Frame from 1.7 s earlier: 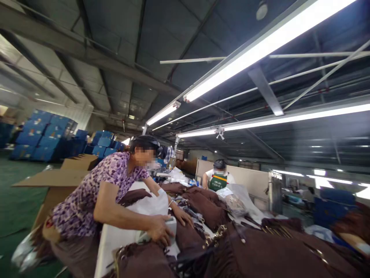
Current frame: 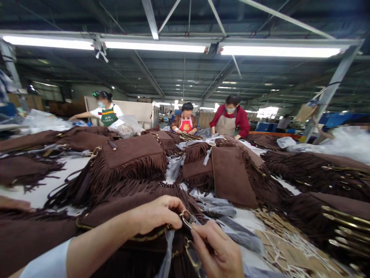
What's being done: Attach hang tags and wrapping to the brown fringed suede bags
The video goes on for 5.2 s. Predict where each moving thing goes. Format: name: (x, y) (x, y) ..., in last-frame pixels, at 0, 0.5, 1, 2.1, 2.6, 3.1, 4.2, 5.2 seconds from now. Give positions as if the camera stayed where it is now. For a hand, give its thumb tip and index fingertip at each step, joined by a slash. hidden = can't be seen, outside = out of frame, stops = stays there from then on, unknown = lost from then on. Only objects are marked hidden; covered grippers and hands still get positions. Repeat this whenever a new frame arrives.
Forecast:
brown fringed suede bag: (130, 212) (131, 213) (124, 213) (128, 216) (129, 215) (129, 215) (129, 215) (137, 216)
kraft hang tag with white string: hidden hidden hidden hidden hidden (210, 271) hidden (131, 193)
left hand: (178, 228)/(187, 219) (178, 230)/(187, 220) (180, 221)/(184, 224) (192, 220)/(192, 222) (190, 224)/(187, 227) (187, 212)/(183, 213) (202, 240)/(215, 261) (130, 226)/(137, 221)
right hand: (195, 233)/(192, 239) (193, 230)/(189, 237) (188, 227)/(181, 231) (195, 220)/(194, 232) (196, 220)/(196, 232) (209, 267)/(206, 262) (199, 221)/(208, 221) unknown

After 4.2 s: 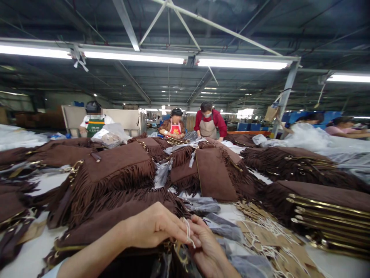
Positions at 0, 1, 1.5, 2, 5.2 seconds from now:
brown fringed suede bag: (116, 225) (122, 227) (131, 213) (124, 231) (95, 238)
left hand: (183, 237)/(196, 254) (116, 240)/(124, 234) (129, 225)/(127, 222) (102, 255)/(118, 235) unknown

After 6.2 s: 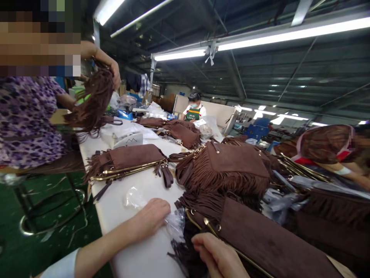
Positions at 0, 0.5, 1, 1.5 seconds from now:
left hand: (165, 222)/(169, 218) (166, 210)/(166, 216) (167, 214)/(165, 213) (173, 219)/(168, 225)
right hand: (196, 243)/(191, 245) (182, 220)/(180, 224) (188, 208)/(189, 223) (193, 202)/(191, 208)

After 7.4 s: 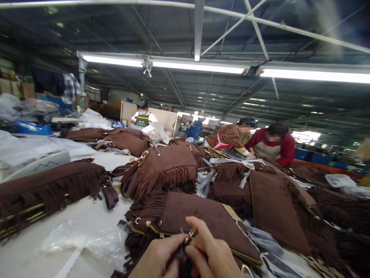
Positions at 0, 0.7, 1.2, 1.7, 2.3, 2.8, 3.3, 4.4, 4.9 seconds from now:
brown fringed suede bag: (199, 220) (199, 220) (209, 222) (212, 226) (212, 225) (205, 221) (197, 222) (188, 215) (200, 214)
plastic-wrapped strap with gold clasp: (185, 255) outside hidden hidden hidden hidden (246, 275) (253, 253) (255, 257)
left hand: (182, 264)/(196, 258) (228, 235)/(236, 235) (191, 220)/(192, 231) (195, 208)/(193, 209) (214, 226)/(222, 232) (217, 227)/(235, 233) unknown
right hand: (192, 251)/(182, 228) (241, 251)/(231, 264) (220, 260)/(213, 270) (217, 270)/(204, 268) (211, 260)/(203, 258) (225, 242)/(222, 249) (241, 243)/(240, 256) (261, 230)/(247, 217) (262, 216)/(240, 195)

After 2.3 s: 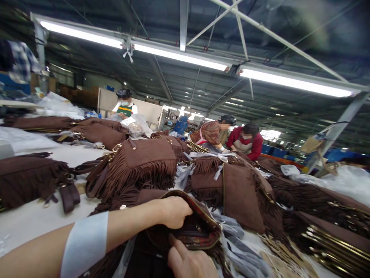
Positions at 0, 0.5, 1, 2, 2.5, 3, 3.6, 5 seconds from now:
brown fringed suede bag: (182, 220) (175, 218) (165, 220) (154, 214) (167, 212) (166, 214) (165, 212) (157, 214)
plastic-wrapped strap with gold clasp: hidden hidden (208, 266) (215, 246) (216, 250) (217, 254) (213, 247) (207, 239)
left hand: (184, 221)/(191, 225) (187, 222)/(204, 225) unknown
right hand: (178, 256)/(170, 254) (192, 236)/(189, 244) (207, 235)/(205, 248) (224, 222)/(214, 210) (225, 209)/(210, 189) (232, 216)/(208, 188) (209, 207)/(203, 214) (204, 211)/(202, 221)

